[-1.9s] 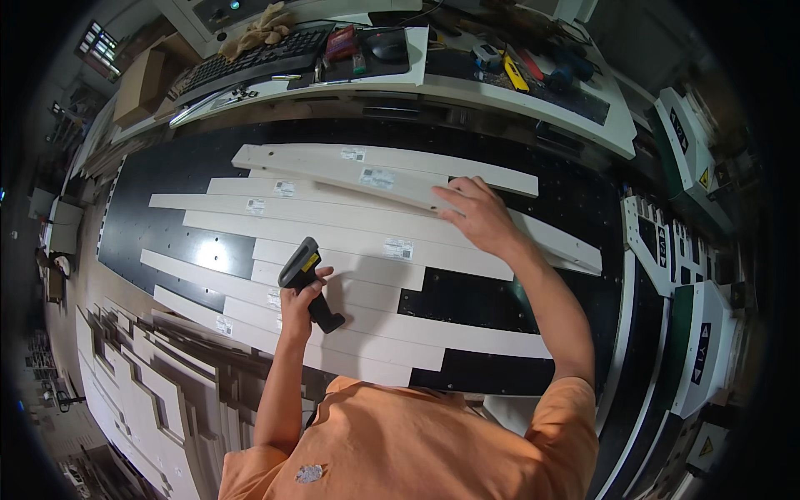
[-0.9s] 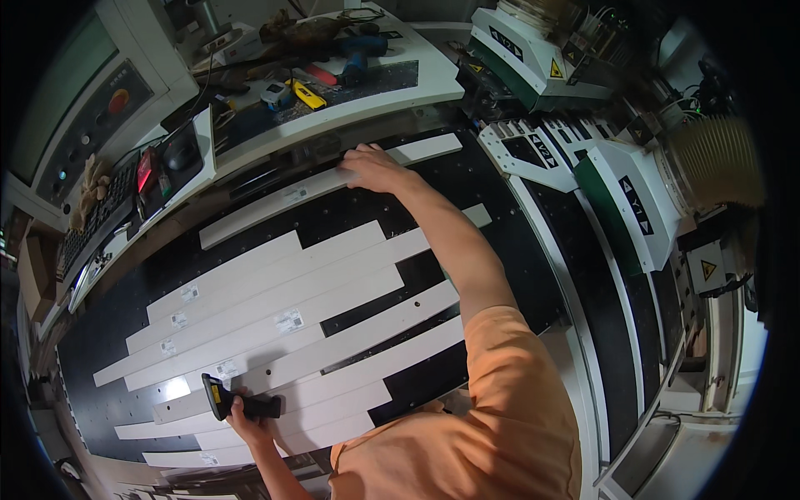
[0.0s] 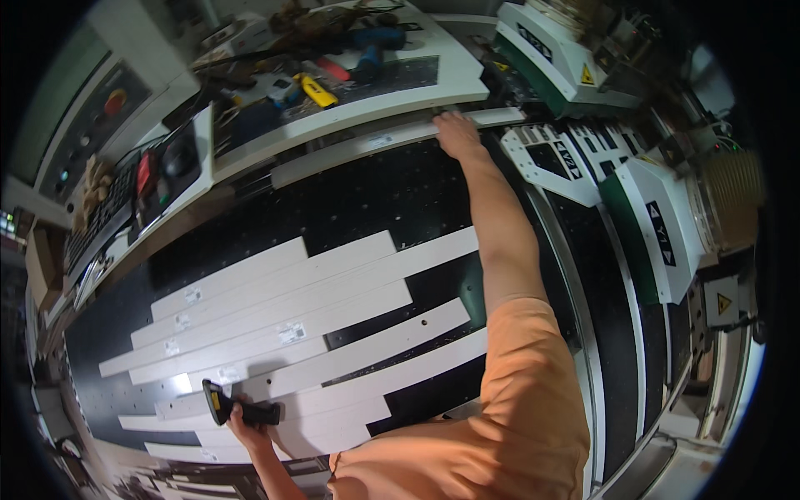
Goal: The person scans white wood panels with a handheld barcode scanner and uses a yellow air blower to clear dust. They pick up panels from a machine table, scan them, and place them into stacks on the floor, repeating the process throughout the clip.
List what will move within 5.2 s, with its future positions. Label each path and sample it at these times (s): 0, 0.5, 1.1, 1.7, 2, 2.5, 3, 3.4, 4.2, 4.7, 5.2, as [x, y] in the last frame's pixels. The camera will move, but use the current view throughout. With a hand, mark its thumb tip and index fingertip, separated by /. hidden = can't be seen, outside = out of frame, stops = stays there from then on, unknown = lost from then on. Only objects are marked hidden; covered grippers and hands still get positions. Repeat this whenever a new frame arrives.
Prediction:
black handheld barcode scanner: [235, 406] [238, 402] [234, 442] outside outside outside outside outside outside outside outside
long white panel with drilled holes: [295, 375] [297, 367] [272, 392] outside outside outside outside outside outside outside outside
left hand: [233, 404]/[240, 398] [236, 402]/[243, 395] [236, 443]/[228, 431] outside outside outside outside outside outside outside outside
right hand: [443, 136]/[440, 121] [409, 145]/[414, 134] [422, 138]/[422, 130] [355, 464]/[311, 461] outside outside outside outside outside outside outside

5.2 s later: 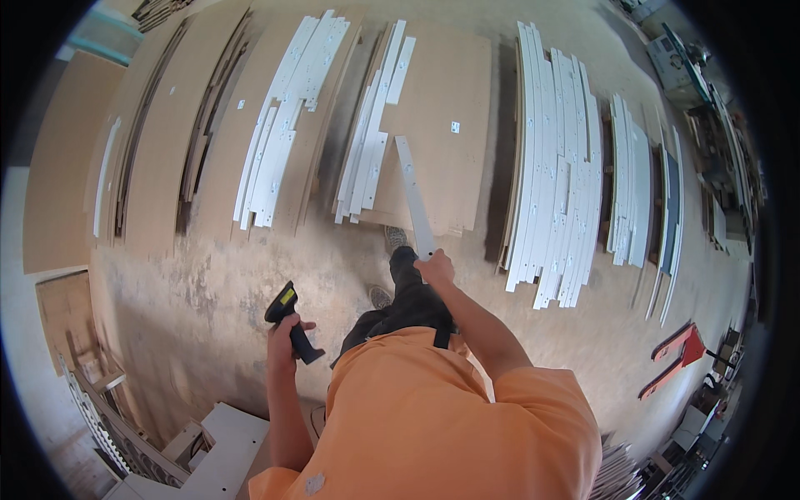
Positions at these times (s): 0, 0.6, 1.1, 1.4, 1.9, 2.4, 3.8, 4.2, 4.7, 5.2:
black handheld barcode scanner: [290, 320] [290, 296] [276, 265] [298, 302] [486, 435] outside outside outside outside outside
long white panel with drilled holes: [414, 197] [410, 90] [413, 85] [413, 85] [413, 85] hidden hidden hidden hidden hidden
left hand: [294, 315]/[298, 320] [294, 299]/[295, 305] [282, 269]/[285, 267] [300, 287]/[308, 286] [471, 411]/[477, 400] outside outside outside outside outside
right hand: [417, 264]/[434, 259] [381, 149]/[389, 144] [408, 265]/[414, 264] [450, 331]/[455, 331] [441, 397]/[439, 395] [435, 461]/[430, 460] outside outside outside outside

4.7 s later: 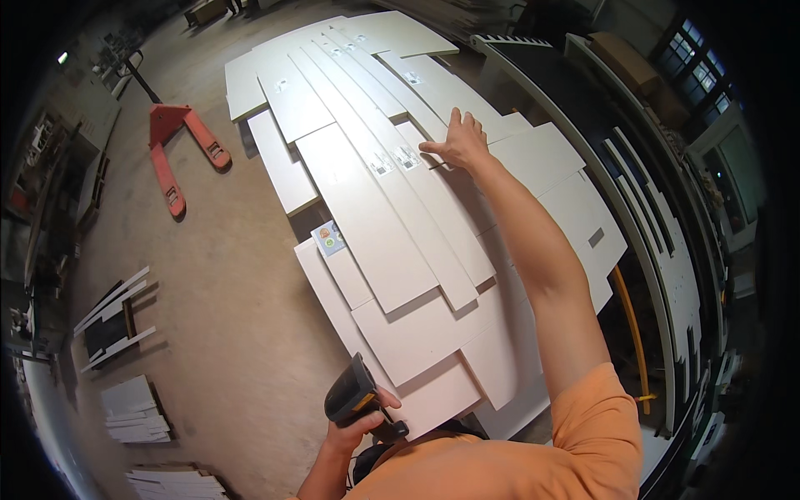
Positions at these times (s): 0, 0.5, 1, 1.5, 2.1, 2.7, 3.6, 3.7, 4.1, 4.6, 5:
black handheld barcode scanner: [360, 400] [403, 385] [537, 431] [584, 430] [588, 416] [554, 362] [532, 306] stops
yellow air blower gun: [645, 399] [645, 399] [645, 399] [645, 399] [645, 399] [645, 399] [647, 397] [652, 400] [686, 427] [706, 363] [716, 362]
long white wood panel: [422, 90] [440, 109] [548, 288] [589, 366] [576, 268] [569, 267] hidden hidden hidden hidden hidden
left hand: [381, 416]/[381, 400] [418, 404]/[418, 376] [509, 436]/[505, 420] [570, 415]/[561, 401] [576, 402]/[569, 390] [532, 339]/[514, 351] [662, 253]/[661, 244] [669, 262]/[669, 253] [673, 266]/[671, 256] [681, 267]/[680, 259] [681, 270]/[679, 262]
right hand: [425, 148]/[458, 115] [480, 195]/[504, 166] [556, 376]/[586, 333] [571, 420]/[603, 387] [568, 339]/[600, 308] [589, 375]/[597, 364] [622, 390]/[617, 394] [630, 394]/[624, 396] [663, 445]/[660, 439] [676, 390]/[670, 386] [690, 387]/[683, 386]

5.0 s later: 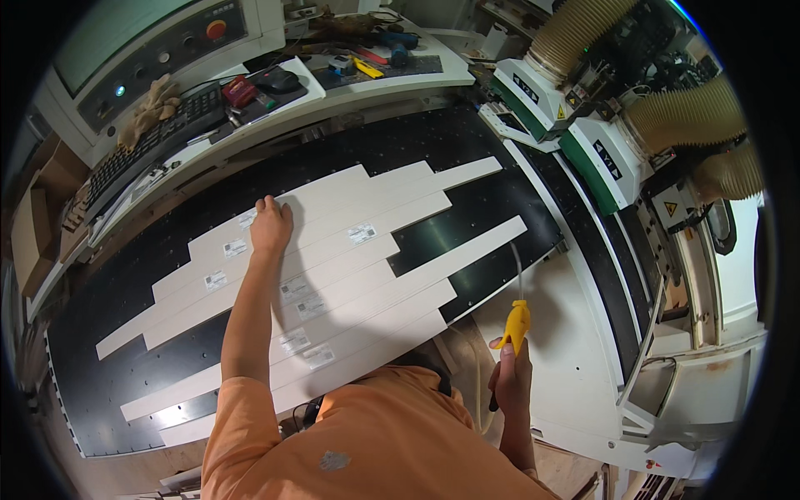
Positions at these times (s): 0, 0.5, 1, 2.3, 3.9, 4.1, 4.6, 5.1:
yellow air blower gun: [515, 326] [384, 380] [331, 370] [510, 288] [438, 309] [394, 366] [409, 303] [468, 270]
left hand: [285, 205]/[271, 202] [295, 204]/[283, 198] [293, 190]/[288, 195] [273, 208]/[266, 214] [283, 211]/[278, 217] stops
right hand: [512, 343]/[499, 343] [453, 365]/[434, 373] [409, 316]/[404, 319] [496, 300]/[483, 307] [472, 315]/[458, 333] [438, 357]/[420, 369] [446, 308]/[430, 320] [473, 286]/[461, 294]

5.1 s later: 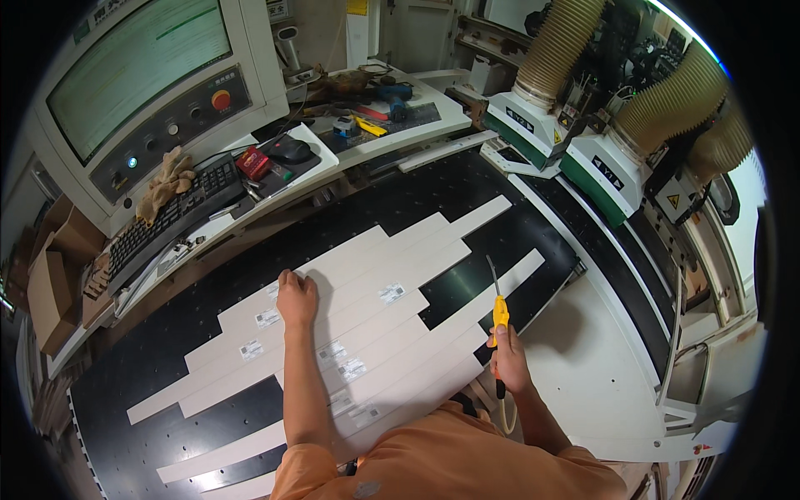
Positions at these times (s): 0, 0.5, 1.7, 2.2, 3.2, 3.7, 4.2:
yellow air blower gun: [500, 316] [476, 390] [461, 374] [459, 381] [490, 316] [517, 317] [552, 322]
left hand: [308, 278]/[302, 284] [317, 276]/[307, 273] [321, 273]/[312, 270] [320, 274]/[312, 271] [318, 274]/[308, 272] [308, 279]/[301, 283] [303, 279]/[297, 283]
right hand: [503, 326]/[492, 335] [489, 371]/[477, 388] [483, 391]/[476, 402] [484, 394]/[477, 405] [494, 331]/[485, 329] [514, 327]/[509, 338] [547, 320]/[534, 332]

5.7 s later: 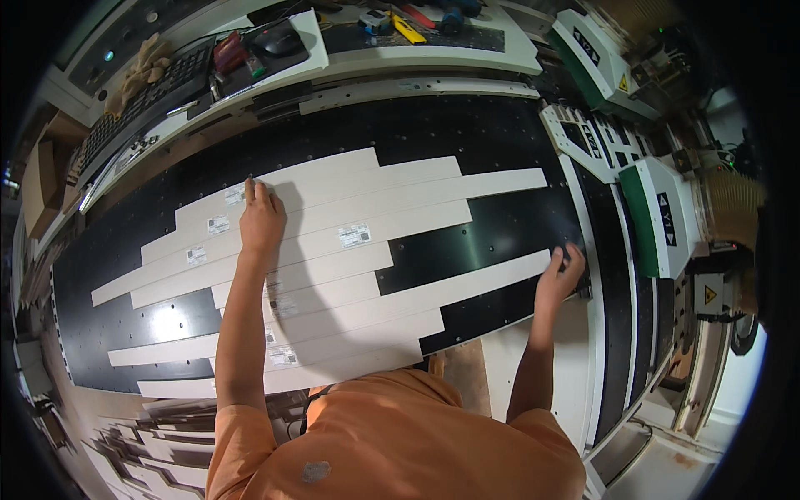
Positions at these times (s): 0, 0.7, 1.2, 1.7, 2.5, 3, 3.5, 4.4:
long white labeled panel: [422, 89] [391, 115] [335, 228] [313, 253] stops
short white labeled panel: [270, 182] [270, 182] [270, 182] [298, 164] [490, 88] [492, 90] [495, 98] hidden
short white wood panel: [306, 297] [306, 297] [306, 297] [306, 297] [306, 297] [306, 297] [306, 297] [333, 281]
left hand: [272, 194]/[262, 186] outside/[466, 382] outside/[427, 474] [326, 344]/[328, 335] [256, 338]/[262, 345] [264, 338]/[269, 343] [273, 331]/[279, 336] [276, 305]/[288, 312]
right hand: [554, 250]/[562, 246] [408, 125]/[395, 108] [346, 243]/[329, 223] [325, 171]/[319, 135] [437, 103]/[454, 96] [474, 104]/[488, 92] [468, 105]/[460, 87] [301, 208]/[287, 164]

